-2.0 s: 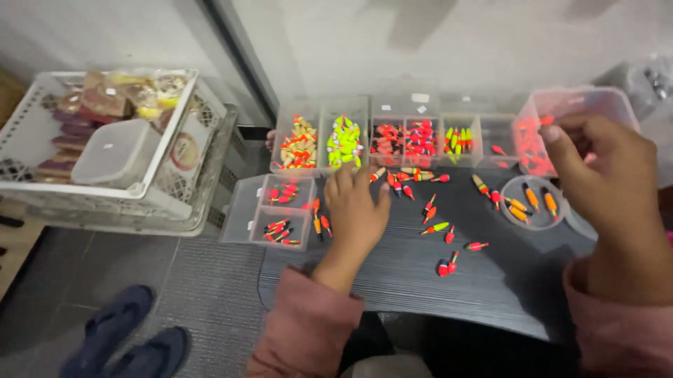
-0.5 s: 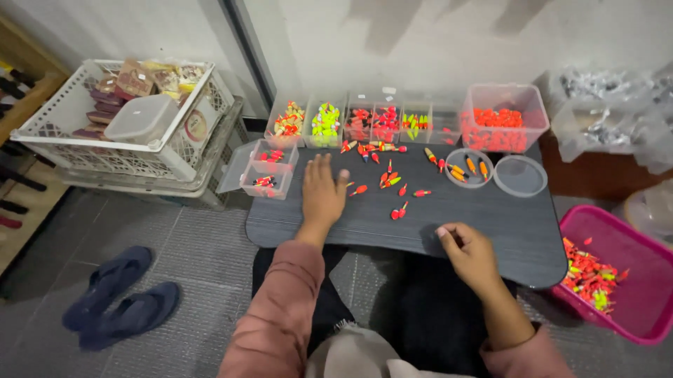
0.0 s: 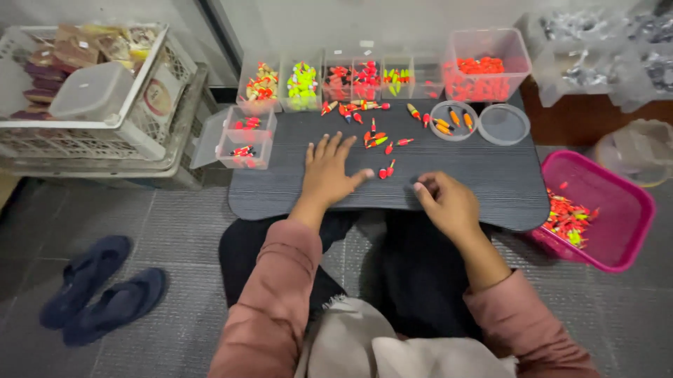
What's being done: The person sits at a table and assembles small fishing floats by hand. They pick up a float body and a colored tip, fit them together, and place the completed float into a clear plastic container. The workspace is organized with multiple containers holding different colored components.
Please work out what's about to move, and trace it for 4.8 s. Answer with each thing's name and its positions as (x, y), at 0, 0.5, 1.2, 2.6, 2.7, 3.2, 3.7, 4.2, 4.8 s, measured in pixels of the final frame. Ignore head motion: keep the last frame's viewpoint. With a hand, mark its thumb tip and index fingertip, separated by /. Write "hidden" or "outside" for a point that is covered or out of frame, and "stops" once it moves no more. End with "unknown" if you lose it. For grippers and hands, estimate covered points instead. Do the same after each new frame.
beige float with orange tip: (368, 105) (368, 105) (368, 105) (366, 106) (370, 102) (366, 124) stops
orange-red oval float: (350, 152) (354, 150) hidden (340, 129) (340, 129) hidden hidden hidden hidden
left hand: (369, 173)/(354, 138) (345, 115)/(337, 111) (367, 159)/(353, 95) (340, 116)/(330, 88) (340, 103)/(336, 85) (352, 133)/(356, 128) (348, 122)/(354, 124) (342, 116)/(344, 127) (341, 116)/(345, 126)
right hand: (419, 187)/(423, 183) (388, 191)/(408, 166) (375, 129)/(381, 121) (364, 109)/(368, 100) (367, 105)/(370, 96) (363, 120)/(365, 121) (364, 128)/(368, 125) stops

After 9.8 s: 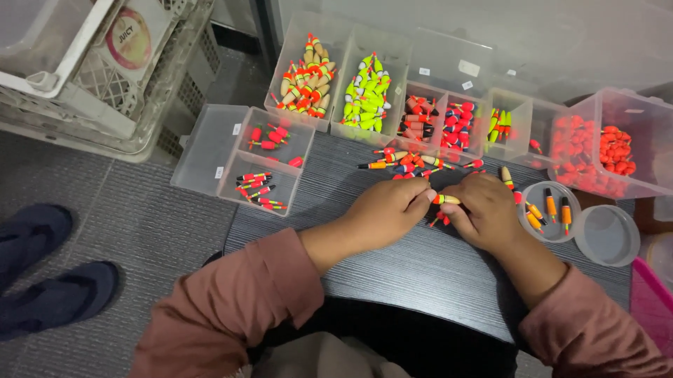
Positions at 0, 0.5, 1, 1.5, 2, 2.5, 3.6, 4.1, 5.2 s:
beige float with orange tip: (446, 200) (439, 174) hidden hidden hidden hidden hidden hidden hidden
beige float with orange tip: (395, 156) (395, 156) (395, 156) (395, 156) hidden hidden hidden hidden (450, 201)
left hand: (429, 193)/(423, 209) (416, 169)/(420, 186) (400, 167)/(404, 147) (414, 190)/(422, 181) (433, 199)/(438, 188) (407, 207)/(413, 195) (390, 161)/(394, 140) (384, 162)/(378, 147) (433, 200)/(431, 197)
right hand: (443, 205)/(441, 194) (448, 209)/(443, 185) (441, 205)/(438, 187) (434, 201)/(431, 191) (437, 237)/(445, 214) (475, 258)/(480, 248) (448, 257)/(459, 236) (453, 246)/(465, 225) (447, 211)/(452, 197)

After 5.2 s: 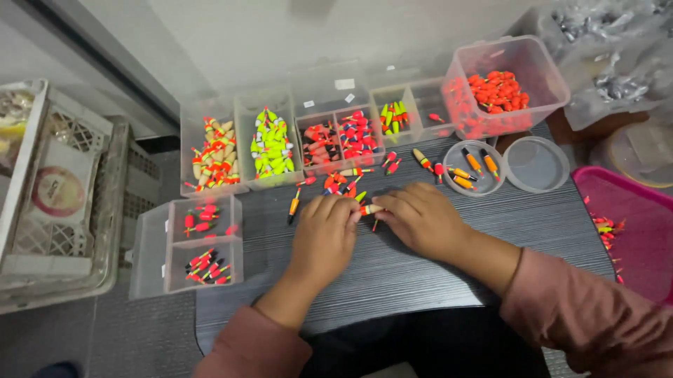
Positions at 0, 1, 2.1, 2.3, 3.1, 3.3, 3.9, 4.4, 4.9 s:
left hand: (359, 214)/(358, 211) (363, 214)/(363, 215) (362, 209)/(364, 217) (362, 209)/(365, 220) (359, 212)/(359, 217) (358, 214)/(358, 216) (358, 213)/(361, 214) (360, 208)/(361, 213) (222, 185)/(204, 170)

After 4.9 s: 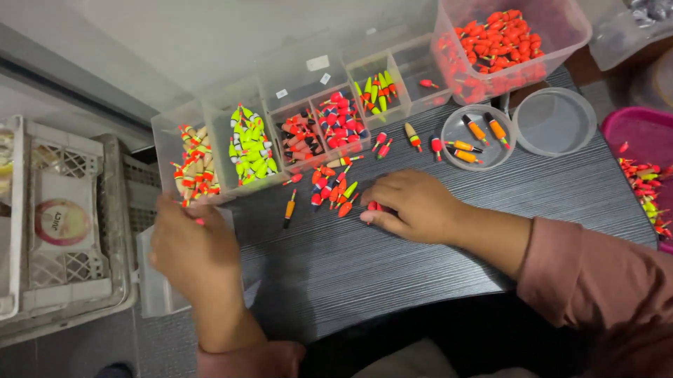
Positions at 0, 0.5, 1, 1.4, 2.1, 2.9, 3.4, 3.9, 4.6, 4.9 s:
beige float with orange tip: (339, 162) (339, 162) (339, 162) (339, 162) (339, 162) (342, 205) stops
left hand: (192, 206)/(171, 193) (359, 228)/(353, 227) (359, 231)/(352, 227) (359, 232)/(352, 229) (369, 250)/(351, 201) (339, 210)/(341, 203) (336, 209)/(342, 199) (343, 207)/(340, 200) (342, 214)/(341, 204) (332, 210)/(337, 206)
right hand: (361, 213)/(366, 206) (361, 213)/(366, 209) (362, 212)/(366, 208) (363, 213)/(366, 207) (367, 176)/(368, 162) (348, 205)/(347, 199) (353, 194)/(354, 199) (355, 195)/(360, 201) (353, 196)/(366, 206) (353, 194)/(361, 206)

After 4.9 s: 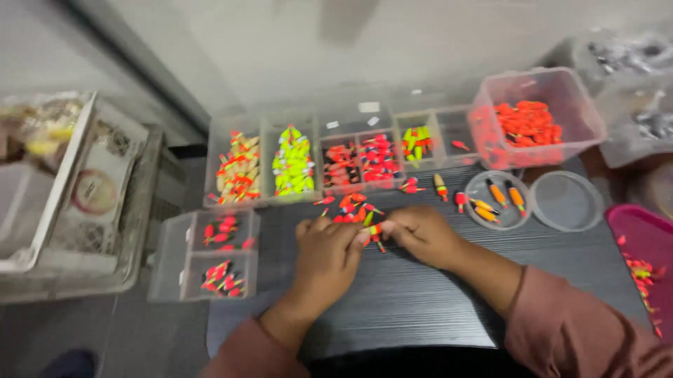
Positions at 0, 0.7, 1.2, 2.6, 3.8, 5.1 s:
left hand: (365, 233)/(367, 231) (366, 236)/(366, 226) (370, 239)/(366, 225) (370, 236)/(368, 221) (292, 207)/(283, 183) (343, 224)/(350, 209)
right hand: (384, 224)/(386, 237) (385, 216)/(387, 223) (383, 216)/(384, 226) (380, 225)/(376, 222) (381, 222)/(380, 225) (408, 212)/(410, 199)

